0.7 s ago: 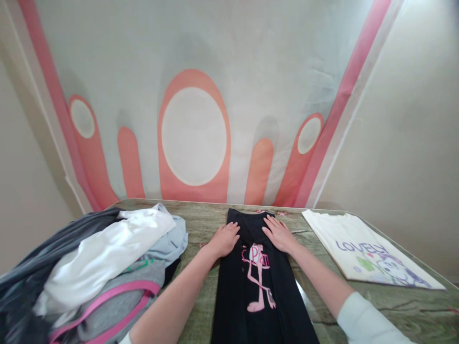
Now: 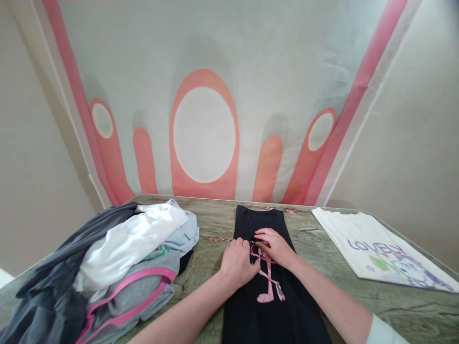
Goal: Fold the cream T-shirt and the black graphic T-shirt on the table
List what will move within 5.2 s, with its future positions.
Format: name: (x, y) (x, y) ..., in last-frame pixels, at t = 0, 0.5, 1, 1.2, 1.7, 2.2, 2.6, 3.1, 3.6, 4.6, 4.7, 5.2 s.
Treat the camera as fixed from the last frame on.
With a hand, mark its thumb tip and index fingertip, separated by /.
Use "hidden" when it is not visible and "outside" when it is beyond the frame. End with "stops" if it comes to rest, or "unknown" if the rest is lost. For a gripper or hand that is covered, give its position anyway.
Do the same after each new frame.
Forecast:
black graphic T-shirt: (268, 273) (267, 272) (268, 274) (267, 272) (262, 266) (262, 269) (261, 269) (260, 270) (259, 270) (266, 266) stops
left hand: (256, 259)/(249, 254) (245, 259)/(245, 259) (245, 286)/(249, 272) (245, 303)/(255, 276) (241, 297)/(245, 278) (235, 273)/(238, 266) (234, 272)/(233, 272) (248, 297)/(244, 287) (246, 317)/(242, 314) (241, 248)/(246, 244) (244, 235)/(247, 228) (241, 225)/(243, 217)
right hand: (257, 243)/(253, 238) (258, 243)/(253, 239) (260, 243)/(254, 240) (259, 241)/(254, 241) (243, 207)/(242, 209) (239, 209)/(239, 207) (238, 209)/(237, 207) (237, 209)/(236, 207) (237, 209)/(236, 207) (280, 220)/(278, 213) (278, 225)/(278, 214) (273, 228)/(271, 229)

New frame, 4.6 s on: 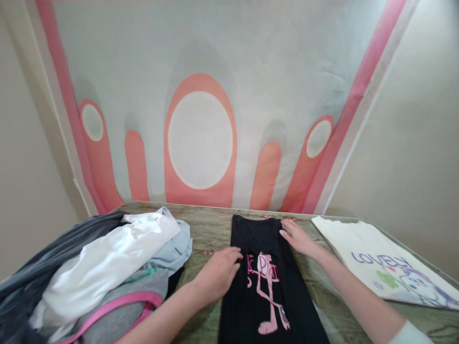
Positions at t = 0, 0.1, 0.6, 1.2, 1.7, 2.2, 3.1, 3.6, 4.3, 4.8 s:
black graphic T-shirt: (267, 285) (267, 284) (267, 287) (258, 271) (262, 275) (262, 276) (262, 281) (264, 284) (263, 283) (267, 273)
left hand: (239, 266)/(245, 260) (243, 249)/(246, 241) (239, 237)/(241, 227) (237, 217)/(238, 215) (239, 219)/(237, 219) (238, 216)/(234, 217) (236, 217)/(235, 218) (236, 217)/(235, 218) (237, 219)/(237, 217) (238, 220)/(240, 215)
right hand: (281, 231)/(278, 222) (279, 236)/(278, 224) (274, 240)/(272, 241) (256, 268)/(246, 268) (252, 277)/(248, 280) (252, 294)/(248, 287) (244, 287)/(232, 275) outside (268, 242)/(267, 231) (266, 225)/(268, 217)

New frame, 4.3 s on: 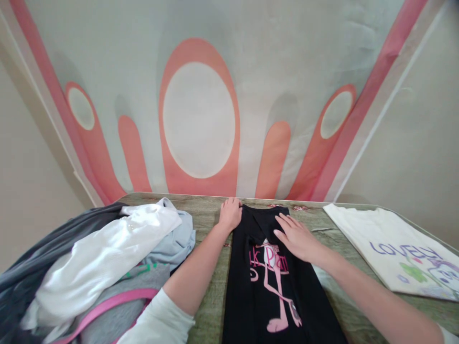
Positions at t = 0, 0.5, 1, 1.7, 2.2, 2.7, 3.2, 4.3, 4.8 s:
black graphic T-shirt: (270, 274) (274, 264) (272, 261) (272, 260) (273, 260) stops
left hand: (241, 208)/(241, 206) (242, 209)/(244, 204) (246, 214)/(246, 207) (252, 221)/(251, 210) (248, 223)/(248, 215) (250, 235)/(252, 229) (245, 233)/(250, 224) stops
right hand: (276, 233)/(274, 220) (273, 214)/(275, 206) (259, 229)/(256, 224) (263, 227)/(255, 221) (260, 236)/(255, 222) (260, 235)/(254, 222) (262, 236)/(249, 229) (273, 325)/(264, 325) outside

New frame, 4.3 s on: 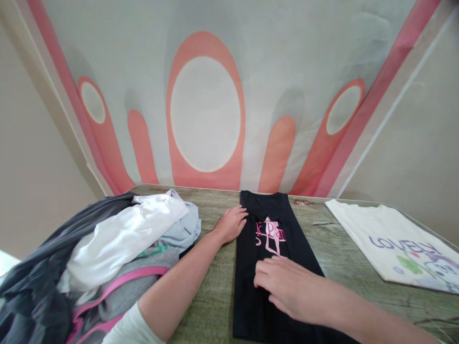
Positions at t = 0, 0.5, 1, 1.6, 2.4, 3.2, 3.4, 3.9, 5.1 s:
black graphic T-shirt: (273, 250) (273, 251) (272, 250) (273, 248) (271, 247) (272, 247) (273, 249) (273, 262) (271, 259)
left hand: (247, 221)/(250, 215) (249, 224)/(251, 214) (247, 221)/(252, 215) (261, 236)/(262, 219) (252, 226)/(250, 212) (251, 228)/(243, 204) (251, 240)/(256, 217) (243, 216)/(245, 216) (247, 209)/(248, 199)
right hand: (271, 299)/(263, 299) (266, 318)/(260, 320) (255, 310)/(240, 261) (278, 226)/(272, 214) (281, 222)/(282, 209) (293, 218)/(293, 213) (296, 233)/(296, 222) (293, 215)/(292, 215) (284, 213)/(284, 202)

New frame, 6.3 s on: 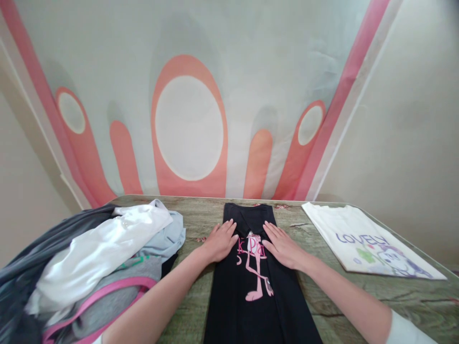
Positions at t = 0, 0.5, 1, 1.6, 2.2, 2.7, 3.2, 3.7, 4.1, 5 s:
black graphic T-shirt: (254, 267) (251, 251) (250, 249) (250, 249) (251, 250) (250, 250) (250, 253) (250, 222) stops
left hand: (237, 237)/(238, 225) (239, 221)/(238, 211) (244, 217)/(243, 206) (239, 225)/(243, 213) (214, 314)/(232, 280) (215, 272)/(235, 264) (215, 278)/(242, 272) (229, 209)/(231, 208) (227, 216)/(219, 204) (230, 215)/(223, 205)

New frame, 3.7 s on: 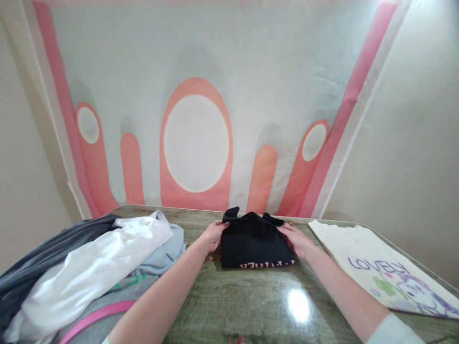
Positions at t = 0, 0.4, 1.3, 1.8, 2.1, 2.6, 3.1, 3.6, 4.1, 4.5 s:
black graphic T-shirt: (255, 241) (254, 242) (253, 242) (254, 243) (254, 243) (253, 245) (253, 246) (253, 248) (251, 250) (254, 252)
left hand: (234, 225)/(235, 224) (231, 233)/(223, 219) (234, 232)/(227, 220) (230, 272)/(236, 228) (226, 259)/(234, 227) (220, 246)/(219, 232) (223, 250)/(220, 233) (222, 254)/(230, 243) (248, 291)/(254, 265) (242, 276)/(246, 253)
right hand: (276, 229)/(273, 231) (274, 232)/(271, 234) (274, 224)/(273, 221) (274, 224)/(276, 222) (278, 234)/(280, 229) (284, 274)/(284, 258) (286, 272)/(283, 259) (286, 271)/(283, 262) (279, 283)/(273, 271) (284, 271)/(280, 261)

